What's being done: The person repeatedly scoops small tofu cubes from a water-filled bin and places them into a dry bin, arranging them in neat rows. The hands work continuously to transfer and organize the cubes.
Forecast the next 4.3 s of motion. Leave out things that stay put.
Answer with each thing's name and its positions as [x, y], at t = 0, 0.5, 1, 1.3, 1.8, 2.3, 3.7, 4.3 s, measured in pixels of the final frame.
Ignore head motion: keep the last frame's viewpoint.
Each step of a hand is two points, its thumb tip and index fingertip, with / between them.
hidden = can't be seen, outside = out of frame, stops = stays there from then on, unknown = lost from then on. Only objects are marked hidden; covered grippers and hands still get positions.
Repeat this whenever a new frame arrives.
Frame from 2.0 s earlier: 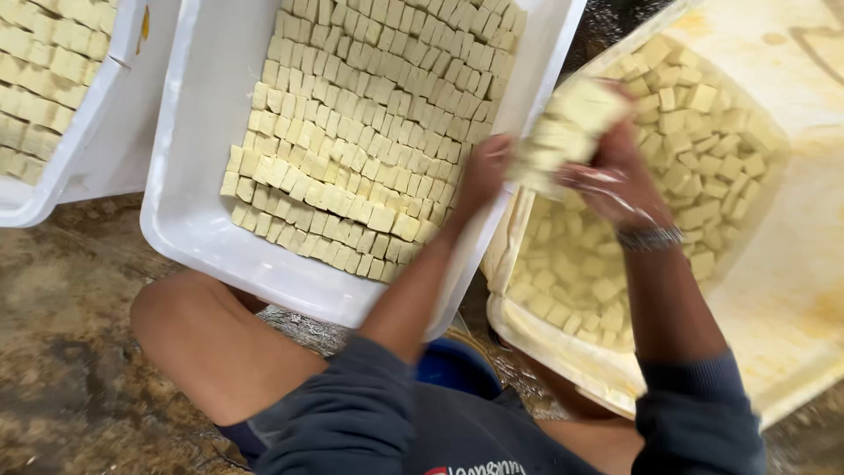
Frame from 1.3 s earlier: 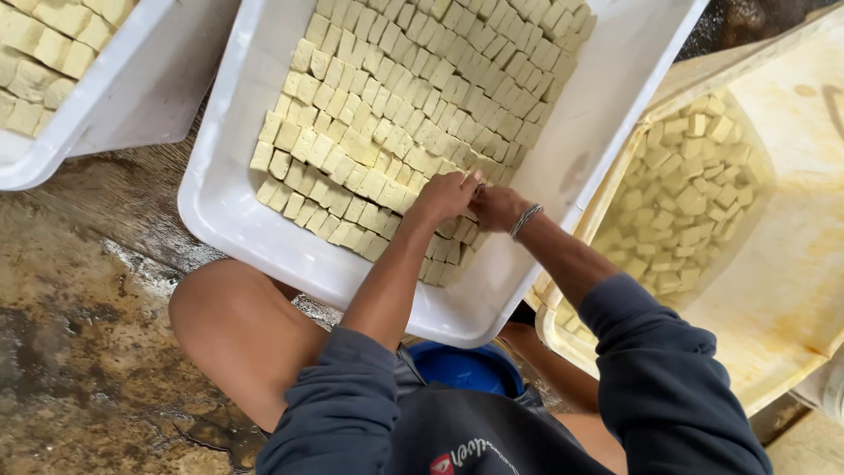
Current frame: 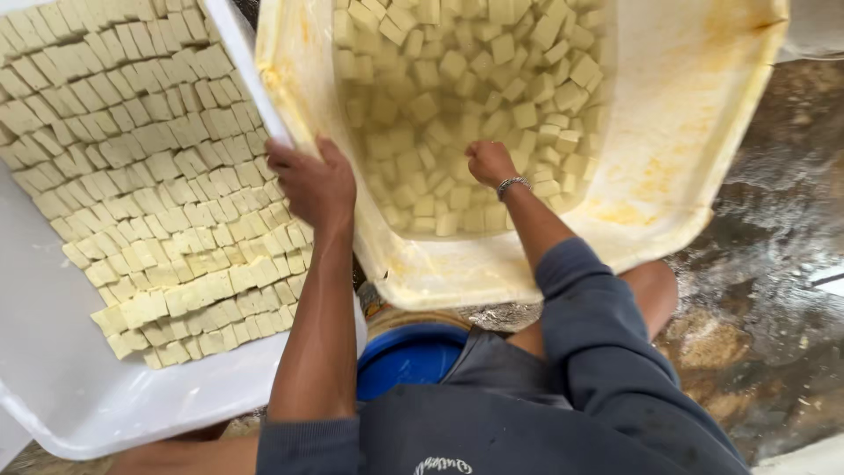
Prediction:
handful of pale tofu cubes: hidden hidden hidden hidden [486, 123] [470, 101] [389, 128] [395, 90]
left hand: [325, 141]/[269, 145] [327, 132]/[273, 135] [326, 135]/[271, 138] [326, 128]/[271, 131] [325, 128]/[269, 131] [323, 127]/[270, 129] [330, 129]/[276, 127] [332, 118]/[276, 118]
right hand: [473, 157]/[465, 152] [477, 171]/[470, 162] [465, 209]/[455, 192] [462, 205]/[457, 189] [484, 142]/[481, 119] [465, 123]/[473, 97] [389, 148]/[399, 102] [396, 109]/[394, 56]

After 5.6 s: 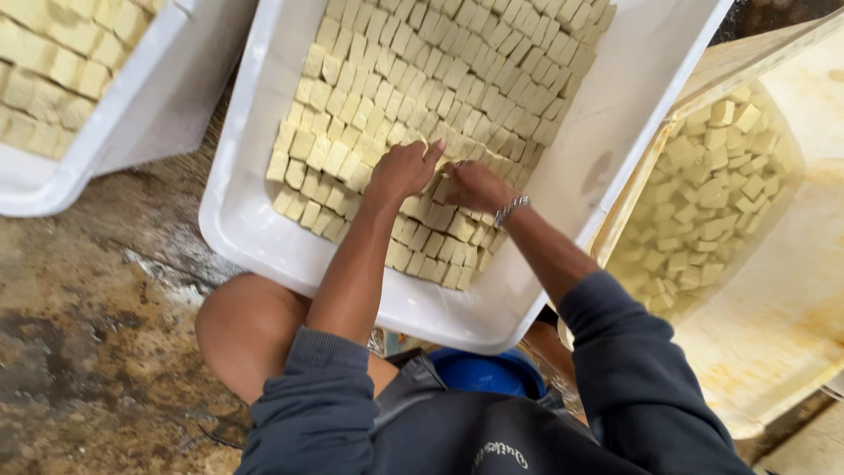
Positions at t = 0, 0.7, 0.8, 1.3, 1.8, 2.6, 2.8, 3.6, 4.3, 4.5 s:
handful of pale tofu cubes: hidden hidden hidden hidden [604, 209] [617, 180] [585, 172] [570, 190] [600, 179] [596, 175]
left hand: [442, 139]/[424, 158] [454, 149]/[421, 155] [503, 137]/[468, 121] [638, 149]/[628, 107] [627, 145]/[619, 106] [636, 144]/[628, 103] [638, 144]/[631, 103] [637, 143]/[631, 101] [631, 140]/[628, 99] [627, 142]/[623, 102]
right hand: [449, 201]/[448, 173] [489, 197]/[488, 171] [577, 212]/[574, 203] [573, 239]/[577, 244] [597, 212]/[598, 216] [607, 182]/[623, 175] [579, 181]/[591, 164] [566, 201]/[575, 176] [590, 195]/[611, 168] [586, 192]/[606, 170]

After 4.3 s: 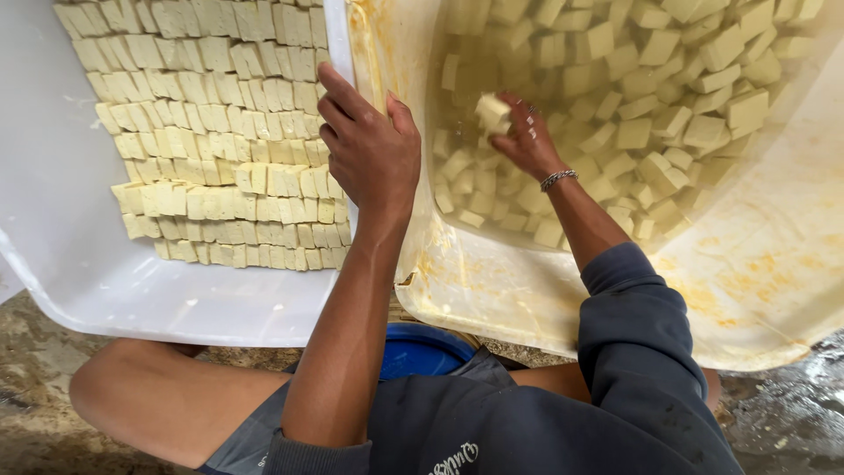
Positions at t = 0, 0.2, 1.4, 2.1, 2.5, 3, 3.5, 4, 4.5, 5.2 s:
handful of pale tofu cubes: [493, 113] [495, 107] [465, 152] [428, 410] outside outside [148, 426] [22, 226] [99, 218] hidden
left hand: [389, 100]/[317, 67] [389, 104]/[317, 72] [389, 92]/[313, 54] [332, 372]/[406, 327] outside outside [81, 420]/[145, 370] outside/[101, 198] [19, 208]/[83, 217] [126, 215]/[159, 222]
right hand: [491, 139]/[500, 94] [492, 134]/[506, 94] [464, 170]/[474, 126] [412, 447]/outside outside outside [146, 461]/[128, 406] [27, 291]/outside [146, 241]/[144, 221] [147, 245]/[118, 202]

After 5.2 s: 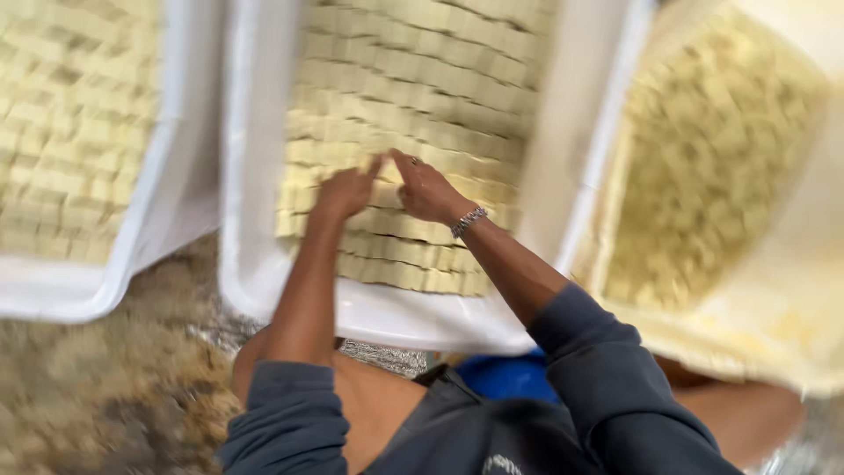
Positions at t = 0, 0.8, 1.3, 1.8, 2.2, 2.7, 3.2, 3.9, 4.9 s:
handful of pale tofu cubes: hidden hidden hidden [594, 238] [581, 237] [583, 236] [593, 190] [542, 205] [534, 212]
left hand: [382, 161]/[359, 178] [584, 146]/[581, 101] [584, 142]/[586, 95] [584, 138]/[588, 93] [590, 134]/[602, 87] [589, 137]/[596, 91] [580, 142]/[584, 96] stops
right hand: [402, 188]/[393, 148] [577, 238]/[571, 227] [539, 235]/[551, 214] [593, 247]/[599, 230] [586, 230]/[578, 232] [572, 250]/[584, 230] [584, 202]/[600, 185] [542, 224]/[546, 197] [525, 217]/[560, 199]

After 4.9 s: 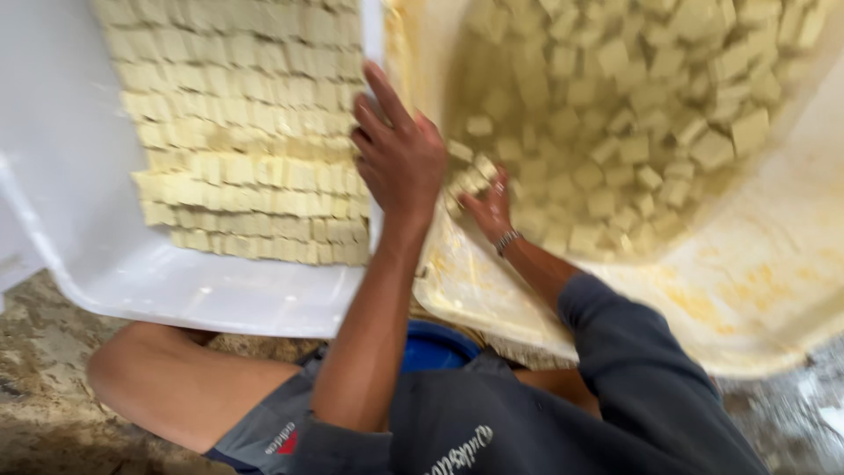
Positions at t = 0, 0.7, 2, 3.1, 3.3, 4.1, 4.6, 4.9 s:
handful of pale tofu cubes: [471, 182] [487, 186] [144, 199] hidden hidden hidden hidden hidden
left hand: [417, 114]/[365, 65] [404, 135]/[348, 88] outside outside outside [85, 229]/[105, 203] [381, 95]/[315, 70] [386, 89]/[334, 76]
right hand: [461, 190]/[502, 160] [449, 200]/[478, 172] [162, 238]/[139, 166] [180, 230]/[168, 217] [132, 215]/[138, 208] [314, 300]/[314, 283] [614, 154]/[616, 143] [580, 89]/[589, 70]

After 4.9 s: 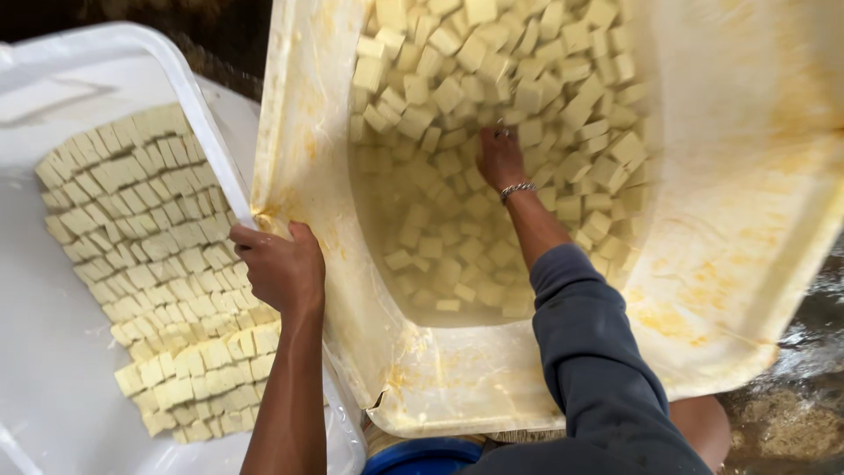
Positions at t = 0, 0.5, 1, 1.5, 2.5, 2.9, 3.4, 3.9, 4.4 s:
handful of pale tofu cubes: hidden hidden [445, 91] [445, 82] [424, 72] [422, 89] [442, 101] [441, 139] [357, 317]
left hand: [295, 220]/[248, 228] [291, 217]/[237, 222] [289, 217]/[236, 219] [285, 220]/[231, 222] [282, 221]/[226, 221] [282, 223]/[227, 223] [276, 224]/[228, 223] [274, 226]/[226, 225] [283, 348]/[342, 301]
right hand: [483, 146]/[483, 130] [460, 154]/[474, 126] [436, 106]/[448, 86] [441, 90]/[457, 62] [419, 82]/[436, 49] [404, 110]/[434, 66] [427, 120]/[451, 81] [440, 142]/[459, 114] [354, 351]/[414, 314]

